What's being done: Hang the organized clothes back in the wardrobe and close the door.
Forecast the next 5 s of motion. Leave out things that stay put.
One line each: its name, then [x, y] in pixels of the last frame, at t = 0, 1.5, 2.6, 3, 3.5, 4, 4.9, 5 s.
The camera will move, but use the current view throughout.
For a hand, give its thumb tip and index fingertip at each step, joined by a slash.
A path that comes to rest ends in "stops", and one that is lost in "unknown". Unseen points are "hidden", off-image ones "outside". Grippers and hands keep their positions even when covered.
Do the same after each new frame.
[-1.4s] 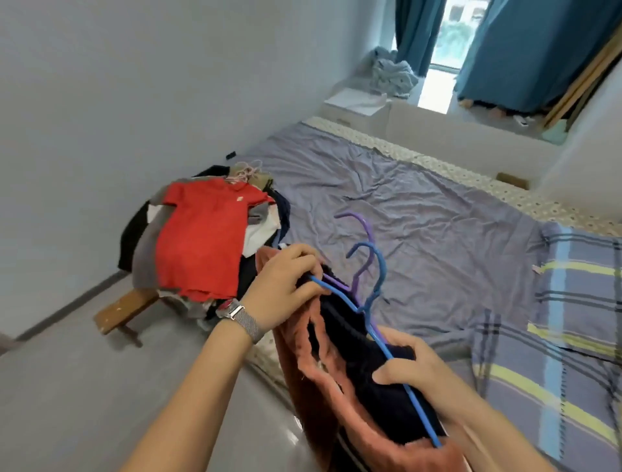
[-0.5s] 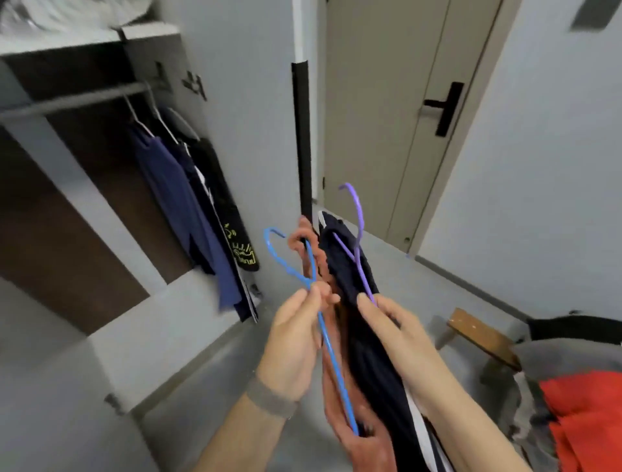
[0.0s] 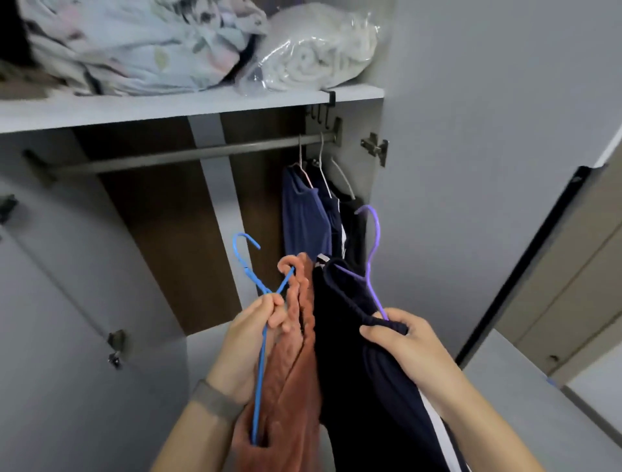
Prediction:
rust-orange pants on blue hanger: [287, 380] [288, 225] [272, 221] [293, 233] [300, 224] [280, 201] hidden hidden
navy white-striped pants on purple hanger: [374, 389] [318, 206] [318, 206] [319, 229] [323, 224] [316, 228] hidden hidden
left hand: [273, 293]/[285, 302] [275, 166]/[277, 164] [278, 177]/[284, 171] [311, 193]/[308, 184] [321, 189]/[323, 179] [316, 206]/[319, 191] [575, 467]/outside outside
right hand: [356, 333]/[359, 333] [276, 176]/[275, 180] [305, 187]/[314, 181] [325, 186]/[335, 199] [330, 207]/[332, 205] [330, 214]/[333, 201] outside outside

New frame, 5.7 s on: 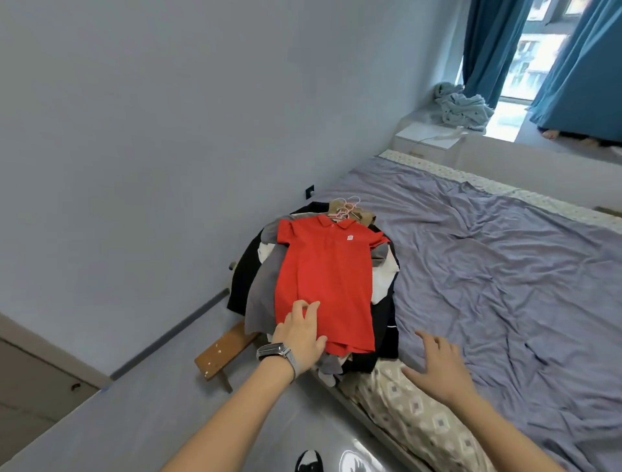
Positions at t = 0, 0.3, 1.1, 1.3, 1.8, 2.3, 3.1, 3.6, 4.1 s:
red polo shirt on hanger: [328, 277] [328, 277] [328, 277] [328, 277] [330, 299] [326, 282] [322, 292] [319, 261] [328, 255]
gray shirt on pink hanger: [264, 287] [264, 287] [264, 287] [264, 287] [264, 287] [264, 287] [347, 270] [344, 242] [320, 199]
left hand: [326, 333]/[317, 298] [316, 273]/[314, 250] [296, 225]/[297, 220] [302, 212]/[305, 209] [315, 223]/[313, 223] [317, 196]/[318, 203] [318, 215]/[320, 216] [319, 165]/[314, 178] [312, 170]/[312, 168]
right hand: [401, 364]/[417, 329] [378, 292]/[395, 271] [332, 224]/[344, 217] [337, 218]/[349, 214] [347, 238]/[357, 234] [348, 220]/[355, 219] [343, 216]/[355, 229] [345, 193]/[350, 201] [348, 191]/[358, 206]

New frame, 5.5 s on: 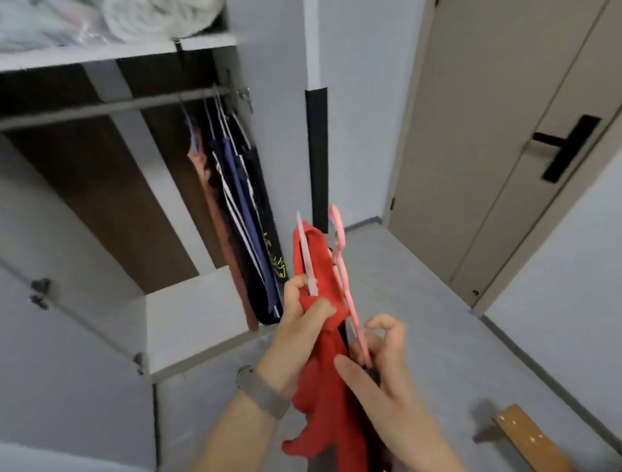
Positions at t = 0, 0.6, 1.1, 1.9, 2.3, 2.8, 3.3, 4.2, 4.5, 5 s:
red polo shirt on hanger: [326, 370] [0, 364] [18, 276] [7, 214] [5, 212] outside outside outside hidden hidden
gray shirt on pink hanger: [360, 409] [107, 367] [51, 273] [46, 206] [28, 194] [11, 201] [25, 226] [37, 186] [37, 186] hidden
left hand: [335, 309]/[330, 283] [8, 277]/[15, 256] [47, 225]/[23, 213] outside outside outside outside [149, 181]/[155, 165] [194, 197]/[202, 180] [269, 283]/[291, 265]
right hand: [334, 360]/[354, 331] [64, 272]/[86, 244] [12, 211]/[33, 201] [18, 153]/[23, 150] [39, 159]/[38, 148] [4, 150]/outside [4, 163]/[7, 165] [209, 206]/[211, 198] [242, 229]/[252, 221] [298, 349]/[337, 341]

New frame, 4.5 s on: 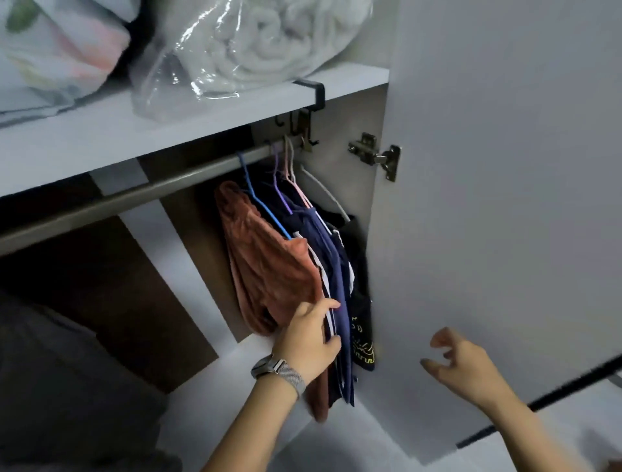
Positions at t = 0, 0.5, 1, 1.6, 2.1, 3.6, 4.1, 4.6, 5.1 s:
left hand: [338, 332]/[341, 299] outside outside outside outside outside unknown
right hand: [420, 366]/[429, 348] outside unknown

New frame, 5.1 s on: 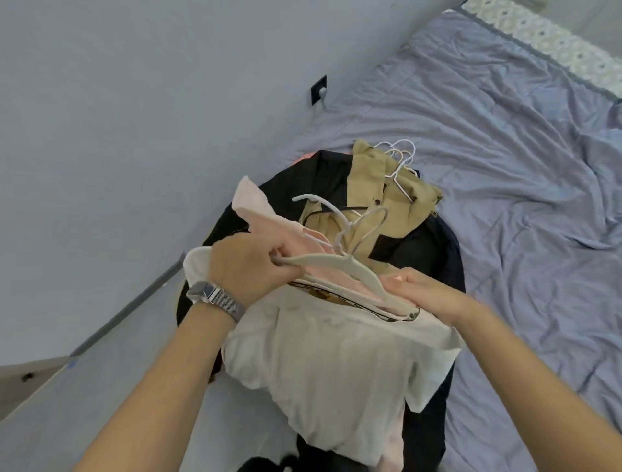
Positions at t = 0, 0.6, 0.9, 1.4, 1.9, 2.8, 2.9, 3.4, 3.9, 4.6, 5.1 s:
white T-shirt on hanger: [340, 360] outside outside outside outside hidden hidden hidden hidden hidden hidden
pale pink top on white hanger: [311, 248] [194, 385] outside outside hidden outside outside outside outside hidden hidden
left hand: [306, 262]/[284, 265] outside unknown
right hand: [371, 276]/[361, 300] outside unknown

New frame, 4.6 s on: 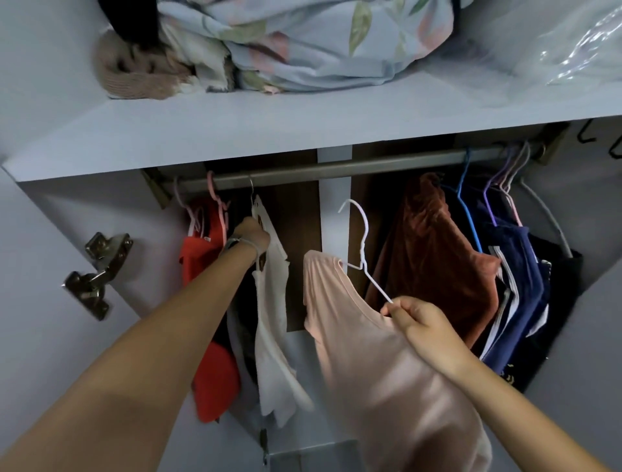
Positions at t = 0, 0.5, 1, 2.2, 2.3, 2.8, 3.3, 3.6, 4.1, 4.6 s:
white T-shirt on hanger: [272, 321] [264, 332] [261, 322] hidden hidden hidden hidden hidden hidden hidden
pale pink top on white hanger: [389, 375] [317, 311] [311, 311] hidden hidden hidden hidden hidden hidden hidden
left hand: [261, 232]/[255, 231] [250, 249]/[246, 249] [252, 248]/[247, 250] outside unknown
right hand: [390, 306]/[380, 319] [306, 228]/[305, 234] [308, 264]/[308, 252] unknown

